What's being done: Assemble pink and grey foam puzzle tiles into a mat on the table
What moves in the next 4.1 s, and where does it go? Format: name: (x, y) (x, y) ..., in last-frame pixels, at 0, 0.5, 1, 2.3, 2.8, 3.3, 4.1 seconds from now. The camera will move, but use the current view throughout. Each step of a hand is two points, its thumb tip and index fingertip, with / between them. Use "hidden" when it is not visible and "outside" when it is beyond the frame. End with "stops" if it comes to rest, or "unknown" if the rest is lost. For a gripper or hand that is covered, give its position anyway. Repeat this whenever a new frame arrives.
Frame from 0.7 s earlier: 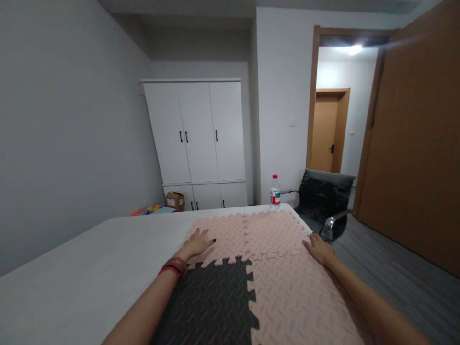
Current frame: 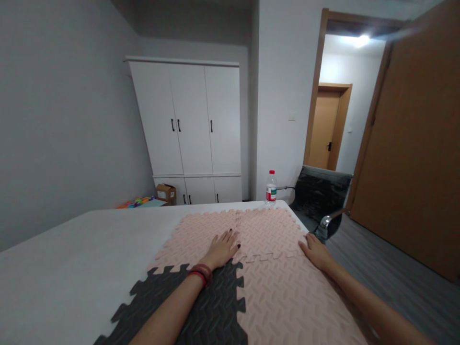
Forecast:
left hand: (238, 246)/(238, 234) (239, 242)/(238, 231) (238, 234)/(237, 226) (233, 221)/(232, 213) (169, 250)/(168, 240) (206, 242)/(206, 231) (242, 256)/(244, 243)

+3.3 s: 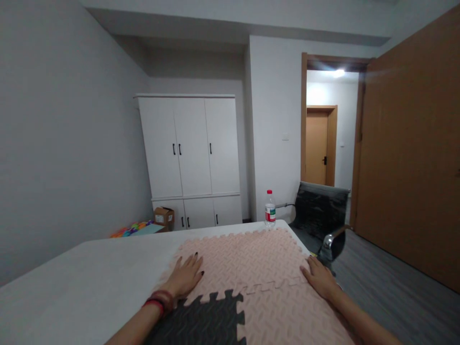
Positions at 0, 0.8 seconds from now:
left hand: (207, 271)/(207, 258) (244, 285)/(246, 269)

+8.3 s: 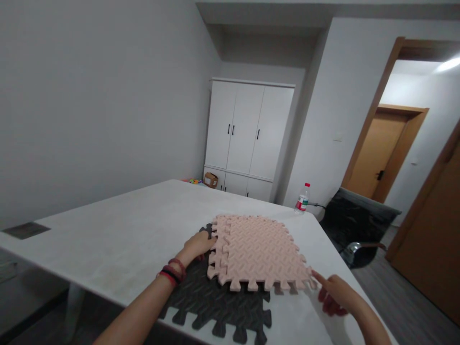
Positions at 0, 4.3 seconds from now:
pink foam puzzle tile: (216, 251) (157, 216)
pink foam puzzle tile: (260, 249) (321, 293)
left hand: (217, 237)/(214, 240) (171, 247)/(172, 245)

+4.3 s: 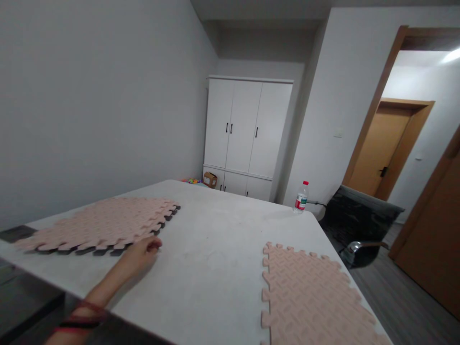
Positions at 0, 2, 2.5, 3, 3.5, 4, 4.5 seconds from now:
pink foam puzzle tile: (315, 297) hidden (315, 307) (316, 308) (318, 302) stops

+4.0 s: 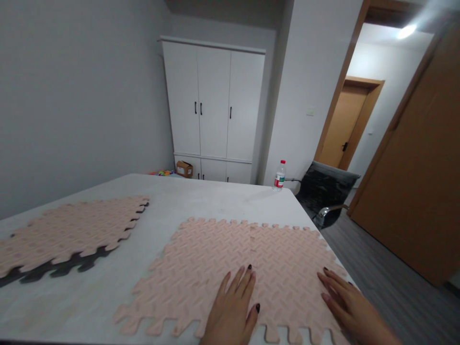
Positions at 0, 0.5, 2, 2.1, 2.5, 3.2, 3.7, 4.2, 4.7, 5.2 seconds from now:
pink foam puzzle tile: (74, 230) (74, 230) (74, 230) (91, 226) (149, 214) (264, 189) (278, 206) stops
right hand: (325, 295)/(318, 276) (242, 233)/(248, 222) (241, 243)/(246, 230) (242, 242)/(246, 230) (242, 243)/(247, 230) (317, 201)/(308, 203) (309, 221)/(312, 223) (310, 223)/(312, 225) (311, 222)/(312, 226) (308, 220)/(307, 217)

